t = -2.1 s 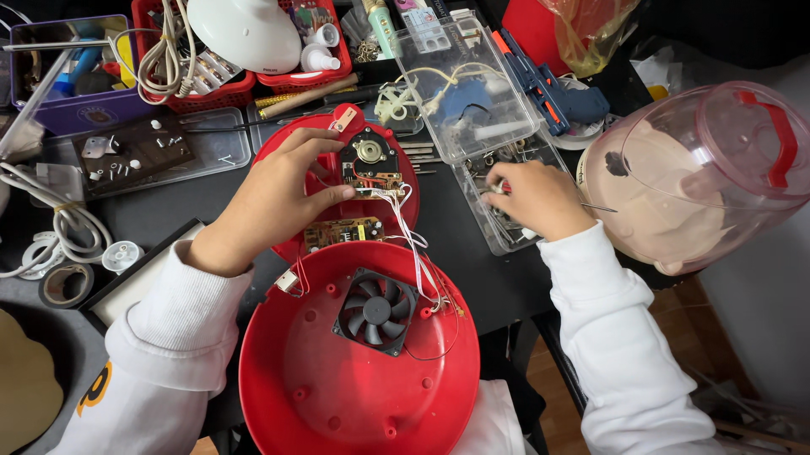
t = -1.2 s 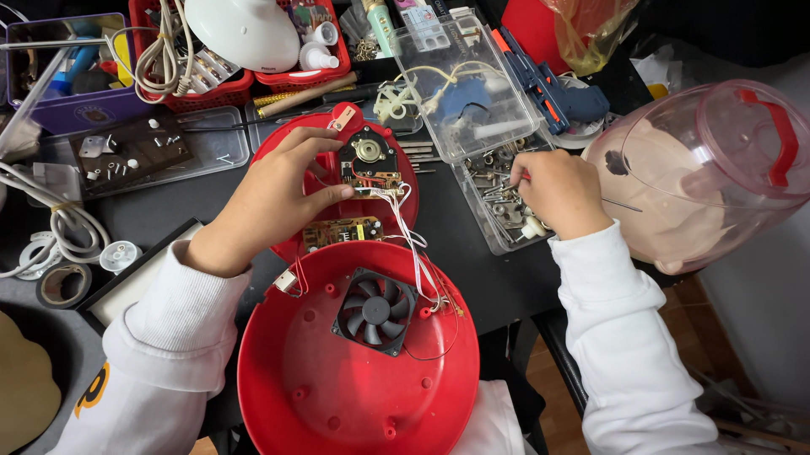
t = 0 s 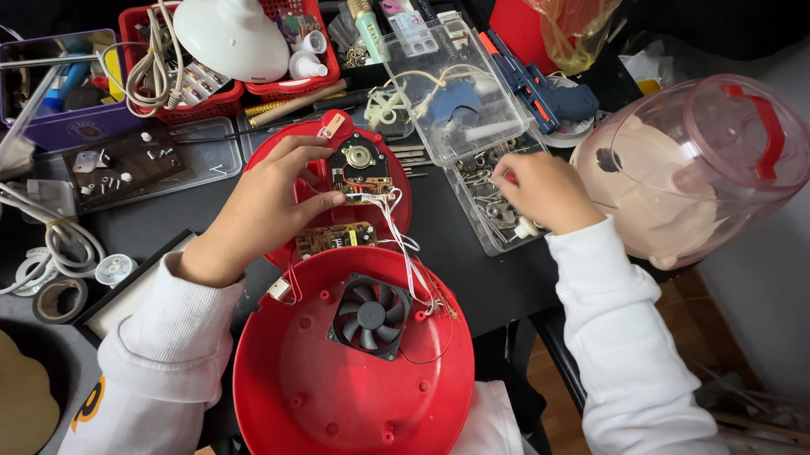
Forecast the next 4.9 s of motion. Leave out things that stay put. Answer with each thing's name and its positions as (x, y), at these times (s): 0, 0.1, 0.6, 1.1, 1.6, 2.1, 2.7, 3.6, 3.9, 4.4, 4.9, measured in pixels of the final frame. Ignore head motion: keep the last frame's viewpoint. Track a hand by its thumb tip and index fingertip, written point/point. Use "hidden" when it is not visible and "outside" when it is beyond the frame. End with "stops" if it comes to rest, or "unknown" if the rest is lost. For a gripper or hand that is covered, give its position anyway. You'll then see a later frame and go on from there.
red-handled screwdriver: (516, 181) (532, 181) (551, 195) (551, 185) (513, 187) (505, 182) (496, 189) (516, 185) (522, 184) (559, 178) (611, 169)
right hand: (503, 184)/(499, 182) (508, 183)/(502, 177) (512, 200)/(500, 199) (518, 190)/(504, 178) (506, 190)/(485, 168) (504, 188)/(479, 169) (499, 192)/(486, 199) (536, 184)/(521, 153) (531, 188)/(513, 161) (522, 205)/(493, 178) (589, 172)/(571, 149)

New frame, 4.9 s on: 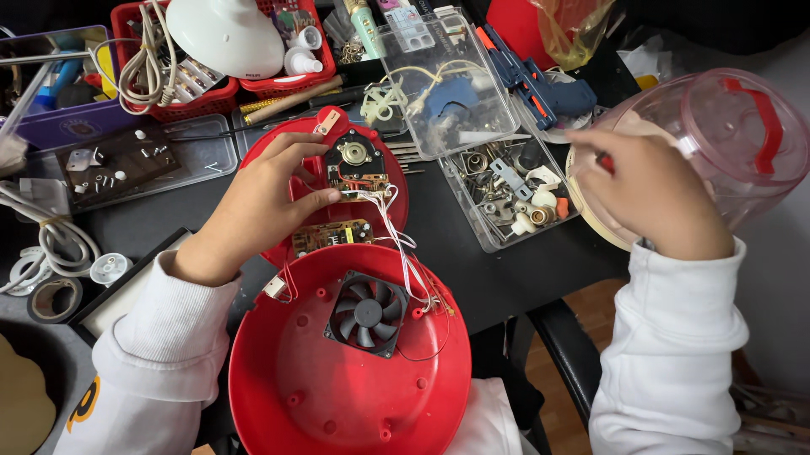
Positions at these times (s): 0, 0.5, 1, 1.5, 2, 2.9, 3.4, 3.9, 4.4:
red-handled screwdriver: (607, 164) (565, 187) (573, 179) (564, 210) (579, 199) (557, 215) (557, 214) (559, 212) (531, 242)
clear plastic parts box with hinged lid: (481, 145) (481, 145) (481, 145) (478, 144) (484, 148) (495, 168) (496, 168) (499, 167) (486, 162)
left hand: (336, 196)/(328, 150) (335, 196)/(327, 151) (336, 197)/(326, 150) (334, 197)/(327, 152) (333, 198)/(325, 153) (338, 197)/(329, 153) (337, 197)/(328, 155) (342, 223)/(326, 160) (335, 203)/(323, 160)
right hand: (585, 168)/(567, 144) (538, 208)/(545, 209) (570, 177)/(549, 187) (478, 180)/(463, 142) (488, 176)/(486, 174) (541, 232)/(538, 235) (539, 233)/(536, 236) (543, 231)/(538, 234) (490, 268)/(479, 223)

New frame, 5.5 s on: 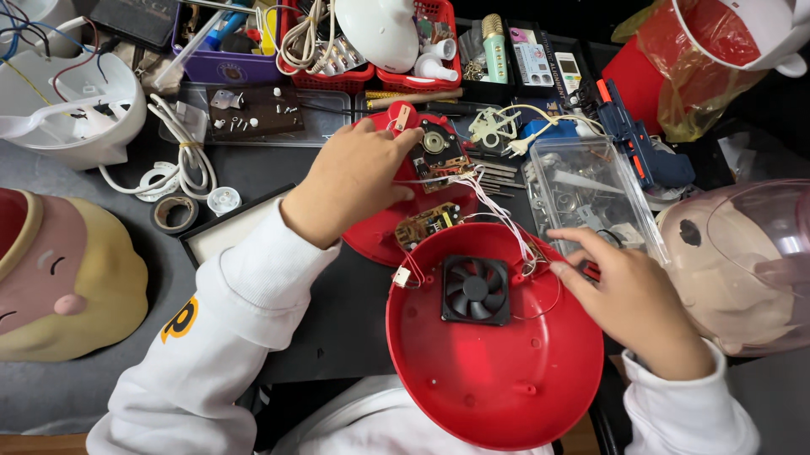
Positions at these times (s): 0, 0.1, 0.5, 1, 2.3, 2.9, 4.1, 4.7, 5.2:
red-handled screwdriver: (591, 270) (594, 285) (599, 302) (634, 268) (601, 257) (591, 265) (577, 258) (583, 259) (587, 253)
red bowl-shaped housing with black fan: (495, 336) (495, 339) (499, 344) (545, 343) (517, 342) (510, 342) (518, 342) (525, 340) (530, 334)
red round base plate with circuit boards: (405, 192) (405, 194) (404, 200) (381, 237) (364, 231) (373, 225) (353, 241) (353, 241) (377, 235)
left hand: (409, 198)/(414, 134) (414, 195)/(411, 133) (406, 207)/(410, 123) (360, 199)/(367, 159) (324, 154)/(337, 147) (358, 176)/(354, 142) (344, 126)/(358, 102) (435, 153)/(429, 126) (450, 187)/(419, 171)
right hand: (557, 273)/(551, 236) (557, 293)/(552, 243) (587, 308)/(559, 260) (621, 269)/(581, 229) (583, 261)/(564, 236) (572, 269)/(554, 250) (565, 265)/(550, 245) (570, 259)/(555, 242) (573, 251)/(560, 236)

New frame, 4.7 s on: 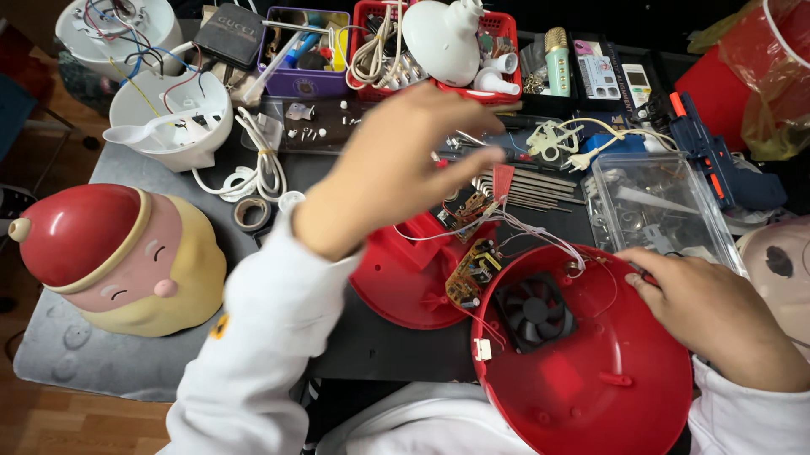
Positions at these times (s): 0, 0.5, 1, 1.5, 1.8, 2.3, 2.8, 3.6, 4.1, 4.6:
red-handled screwdriver: (648, 279) (654, 273) (656, 275) (671, 276) (677, 279) (684, 278) (750, 278) (760, 277) (758, 278) (746, 248)
left hand: (503, 163)/(496, 136) (509, 196)/(475, 180) (442, 110)/(419, 117) (305, 122)/(304, 114) (296, 115)/(300, 113) (410, 119)/(430, 119) (437, 176)/(452, 185) (429, 185)/(440, 193) (425, 186)/(432, 196) (417, 178)/(424, 193)
right hand: (633, 279)/(616, 260) (637, 270)/(623, 253) (641, 274)/(625, 255) (652, 277)/(634, 254) (656, 277)/(639, 254) (659, 274)/(648, 251) (701, 253)/(682, 238) (710, 252)/(695, 234) (708, 252)/(693, 235) (728, 258)/(715, 219)

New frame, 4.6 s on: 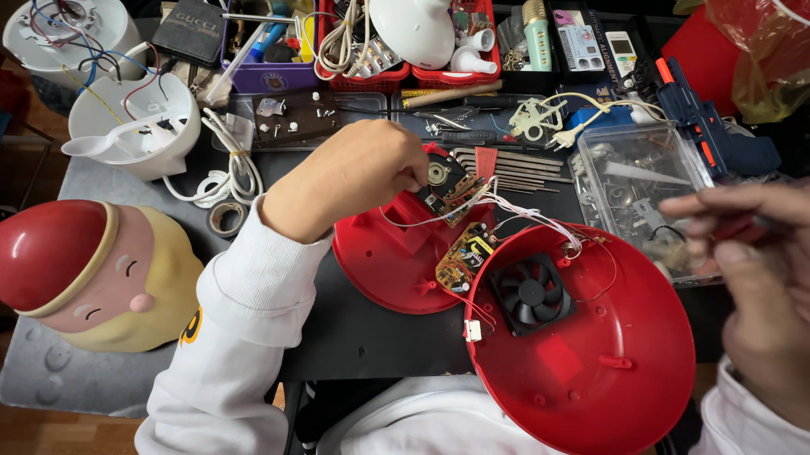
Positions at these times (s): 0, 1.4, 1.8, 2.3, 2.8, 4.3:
red-handled screwdriver: (737, 227) (477, 160) (468, 164) (454, 159) (437, 162) (438, 155)
right hand: (718, 239)/(703, 198) (490, 158)/(499, 162) (481, 164)/(488, 169) (462, 159)/(468, 151) (450, 163)/(420, 139) (448, 151)/(444, 126)

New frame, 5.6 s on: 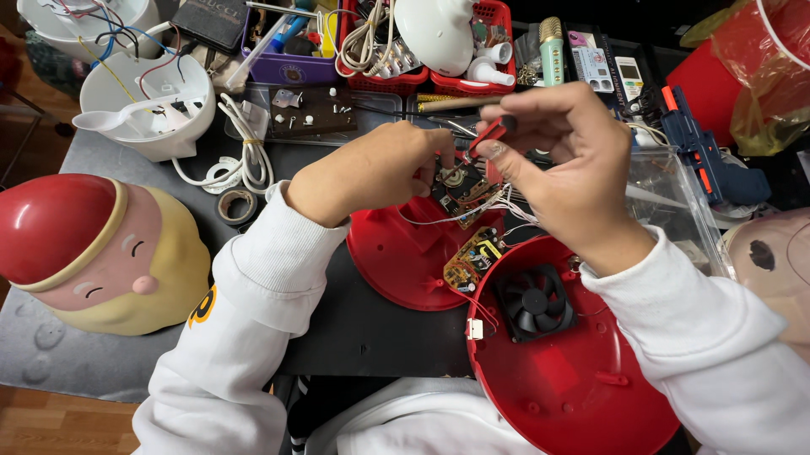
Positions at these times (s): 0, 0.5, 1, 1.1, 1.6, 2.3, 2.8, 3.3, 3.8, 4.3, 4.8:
red-handled screwdriver: (485, 140) (481, 137) (477, 138) (474, 140) (487, 136) (484, 144) (485, 146) (499, 136) (508, 148) (503, 151) (593, 135)
left hand: (411, 185)/(444, 171) (413, 187)/(443, 171) (412, 187)/(443, 171) (412, 186)/(443, 171) (412, 185)/(442, 170) (413, 185)/(443, 169) (411, 184)/(442, 168) (417, 187)/(443, 169) (419, 186)/(444, 170) (417, 186)/(442, 170) (415, 160)/(404, 119)
right hand: (477, 147)/(509, 110) (478, 138)/(497, 105) (482, 143)/(489, 110) (479, 149)/(488, 109) (469, 140)/(501, 114) (464, 149)/(503, 126) (478, 148)/(479, 134) (468, 146)/(508, 121) (463, 153)/(541, 145) (456, 160)/(529, 147) (611, 117)/(587, 113)

